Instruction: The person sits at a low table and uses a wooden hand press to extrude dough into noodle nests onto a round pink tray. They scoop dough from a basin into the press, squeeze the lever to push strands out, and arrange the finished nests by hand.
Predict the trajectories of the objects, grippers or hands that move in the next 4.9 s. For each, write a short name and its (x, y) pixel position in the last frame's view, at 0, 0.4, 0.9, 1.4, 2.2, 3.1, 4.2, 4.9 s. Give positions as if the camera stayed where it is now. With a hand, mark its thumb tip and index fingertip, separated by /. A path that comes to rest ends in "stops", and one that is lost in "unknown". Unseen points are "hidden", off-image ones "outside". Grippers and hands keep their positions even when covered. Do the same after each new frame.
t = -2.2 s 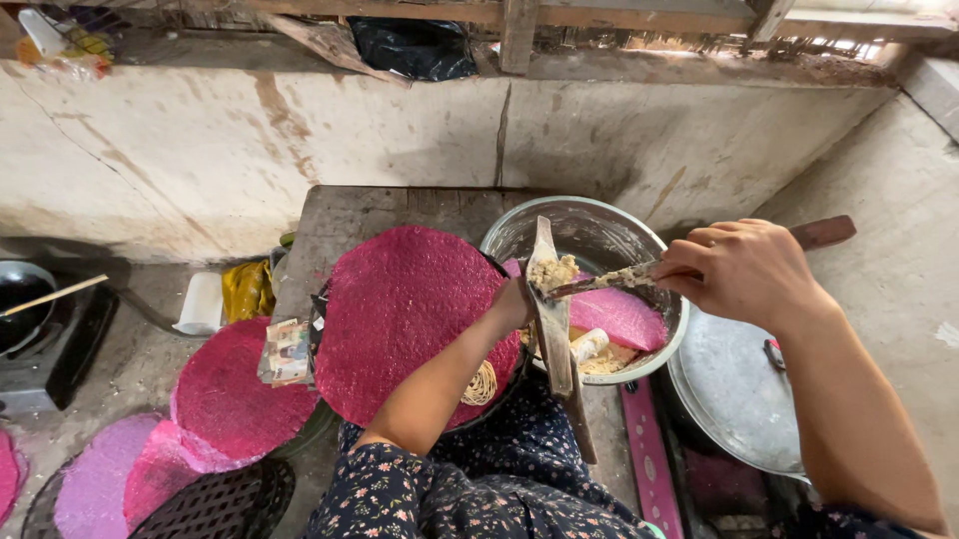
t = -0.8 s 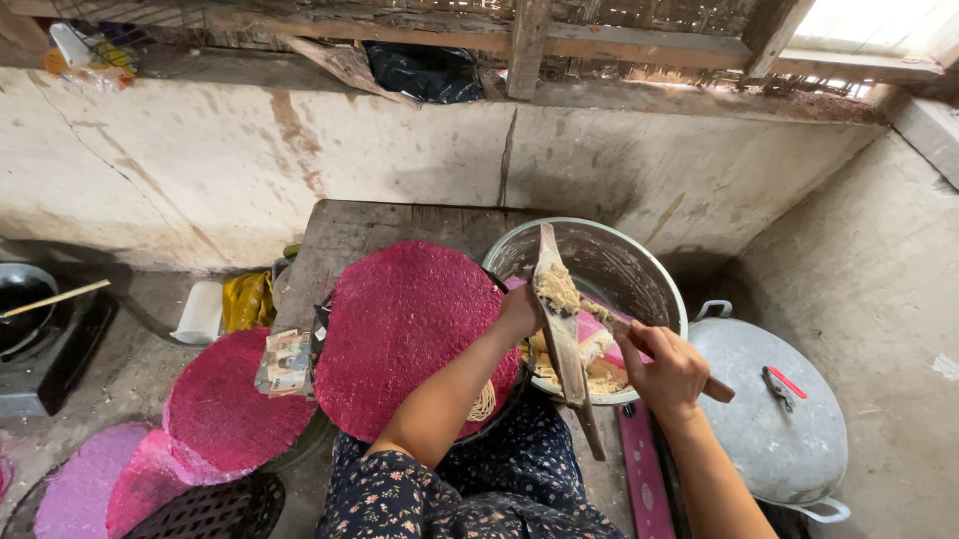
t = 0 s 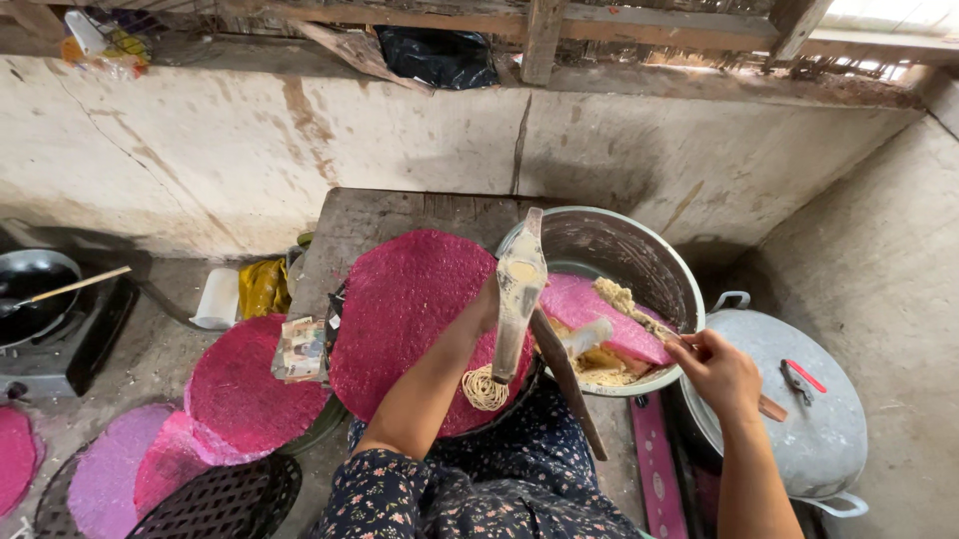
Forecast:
wooden press half with metal barrel: (518, 281) (465, 269) (466, 318) (477, 330) (470, 364) (441, 353) (470, 359) (433, 366)
wooden press half with white plunger: (557, 362) (556, 367) (569, 309) (504, 319) (500, 334) (491, 350) (518, 362) (476, 349)
long wooden dough spatula: (682, 344) (657, 367) stops
left hand: (535, 269)/(547, 271) (504, 306)/(513, 272) (482, 357)/(495, 307) (485, 356)/(489, 319) (374, 266)/(396, 243) (319, 274)/(356, 277) (464, 354)/(475, 374) (275, 270)/(348, 232)
right hand: (666, 352)/(679, 347) (615, 355)/(551, 363) (546, 356)/(581, 264) (514, 392)/(510, 296) (564, 372)/(526, 385) (566, 408)/(559, 398) (571, 434)/(559, 416) (539, 406)/(520, 414)

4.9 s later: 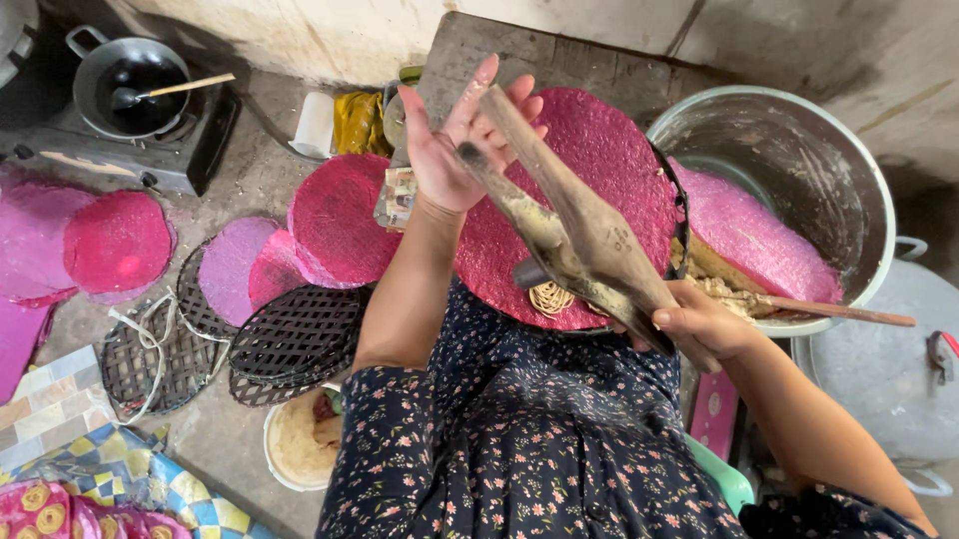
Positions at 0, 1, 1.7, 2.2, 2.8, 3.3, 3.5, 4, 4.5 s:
wooden press half with metal barrel: (548, 247) (482, 215) (457, 221) (455, 220) (489, 219) (598, 232) (594, 244) (571, 255) (567, 250)
wooden press half with white plunger: (602, 240) (497, 180) (465, 181) (463, 185) (510, 185) (649, 207) (648, 217) (607, 239) (617, 256)
coiled noodle nest: (550, 295) (550, 295) (558, 270) hidden hidden hidden hidden hidden hidden
left hand: (402, 102)/(490, 67) (525, 213)/(528, 198) (491, 211)/(500, 194) (490, 211)/(495, 191) (525, 219)/(523, 196) (512, 104)/(577, 94) (478, 65)/(568, 44) (454, 106)/(516, 80) (443, 114)/(509, 80)
right hand: (667, 320)/(630, 317) (566, 274)/(559, 236) (555, 277)/(552, 262) (533, 293)/(524, 282) (706, 266)/(715, 247) (698, 264)/(629, 273) (710, 267)/(634, 294) (669, 276)/(641, 304) (681, 302)/(673, 325)

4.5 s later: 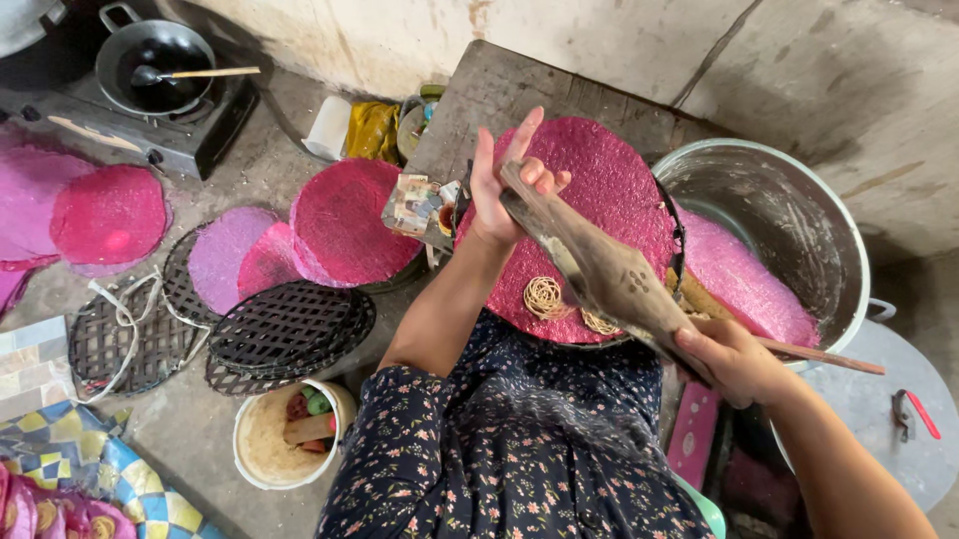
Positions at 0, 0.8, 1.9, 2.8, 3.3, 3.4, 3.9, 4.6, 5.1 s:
wooden press half with metal barrel: (572, 269) (569, 265) (533, 257) (514, 241) (490, 253) (495, 255) (502, 257) (548, 214) (591, 180)
wooden press half with white plunger: (619, 280) (612, 282) (567, 246) (544, 233) (515, 242) (522, 245) (530, 246) (579, 221) (571, 127)
left hand: (472, 127)/(536, 106) (571, 208)/(599, 232) (418, 102)/(487, 78) (387, 112)/(441, 80) (354, 121)/(410, 86) (372, 126)/(430, 94) (510, 227)/(517, 228) (524, 231)/(535, 195) (610, 169)/(643, 187)
right hand: (675, 330)/(664, 354) (668, 346)/(647, 354) (622, 287)/(600, 315) (602, 270)/(597, 266) (575, 279)/(571, 271) (583, 285)/(576, 281) (587, 291)/(578, 294) (620, 275)/(602, 275) (635, 279)/(651, 237)

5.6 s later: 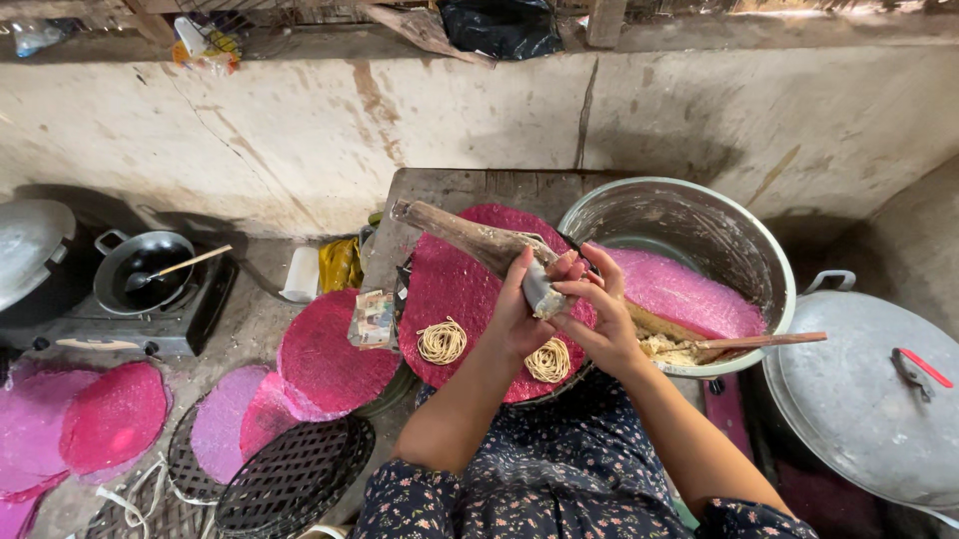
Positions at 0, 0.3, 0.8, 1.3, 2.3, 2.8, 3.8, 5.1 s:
wooden press half with metal barrel: (527, 273) (529, 276) (528, 279) (529, 284) (510, 271) (549, 273) (600, 311) (550, 266)
wooden press half with white plunger: (487, 241) (486, 247) (473, 250) (473, 258) (475, 255) (574, 267) (784, 303) (634, 313)
left hand: (522, 249)/(566, 260) (524, 254)/(565, 257) (518, 256)/(554, 252) (519, 258)/(557, 256) (540, 276)/(562, 278) (576, 289)/(563, 285) (612, 324)/(622, 302) (596, 284)/(595, 258)
right hand: (555, 320)/(558, 290) (557, 319)/(561, 291) (556, 316)/(561, 290) (564, 318)/(560, 291) (581, 331)/(588, 318) (652, 300)/(661, 275) (869, 304)/(915, 294) (659, 364)/(657, 355)

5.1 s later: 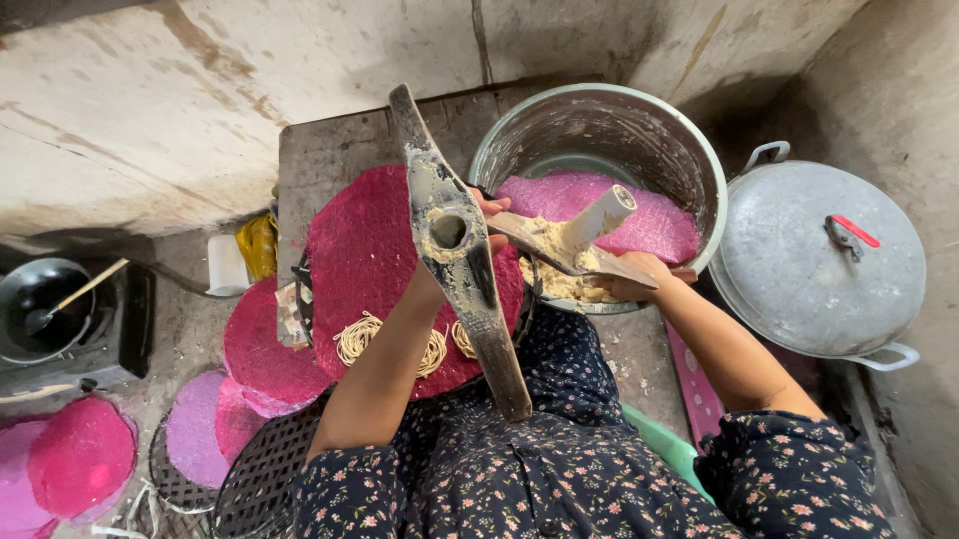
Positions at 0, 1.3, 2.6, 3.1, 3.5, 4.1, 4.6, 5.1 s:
wooden press half with metal barrel: (448, 232) (445, 252) (398, 246) (438, 254) (468, 241) (575, 225) (539, 211) (570, 228)
wooden press half with white plunger: (562, 247) (558, 283) (501, 307) (520, 321) (527, 325) (561, 300) (567, 310) (568, 309)
long wooden dough spatula: (659, 275) (657, 275) (635, 260) (632, 271) (694, 265) (698, 205) (740, 192) (670, 221)
left hand: (504, 240)/(496, 212) (502, 272)/(495, 240) (451, 276)/(446, 245) (476, 285)/(478, 251) (493, 265)/(492, 240) (566, 250)/(559, 230) (553, 223)/(554, 211) (566, 242)/(555, 230)
right hand: (600, 285)/(598, 275) (592, 278)/(595, 261) (633, 266)/(636, 268) (616, 283)/(615, 277) (697, 272)/(694, 260) (668, 205)/(656, 179) (690, 169)/(716, 139) (625, 210)/(634, 196)

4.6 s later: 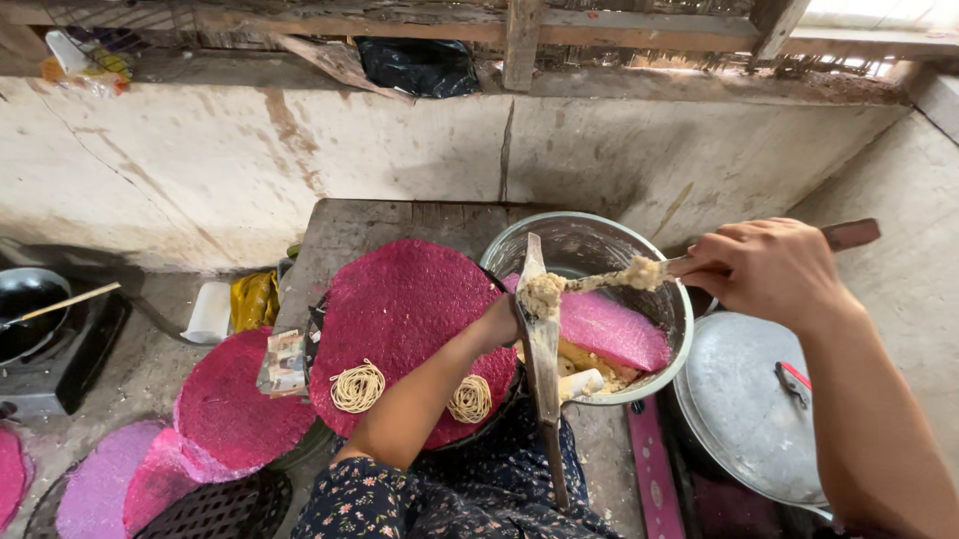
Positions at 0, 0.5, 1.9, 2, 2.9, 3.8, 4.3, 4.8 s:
wooden press half with metal barrel: (539, 307) (564, 327) (551, 317) (551, 317) (539, 310) (532, 302) (532, 298) (542, 302)
wooden press half with white plunger: (553, 401) (553, 403) (551, 395) (552, 392) (555, 393) (559, 394) (560, 381) (561, 384)
long wooden dough spatula: (712, 260) (666, 281) (700, 267) (700, 283) (693, 295) (695, 276) (628, 334) (618, 337)
left hand: (551, 319)/(552, 310) (559, 339)/(550, 327) (546, 328)/(537, 314) (550, 329)/(543, 316) (543, 320)/(535, 308) (546, 309)/(545, 297) (545, 298)/(545, 284) (551, 300)/(549, 286)
right hand: (671, 281)/(690, 263) (618, 308)/(625, 299) (672, 283)/(687, 268) (659, 296)/(672, 283) (666, 308)/(684, 294) (672, 284)/(684, 270) (640, 344)/(648, 344) (612, 345)/(627, 338)

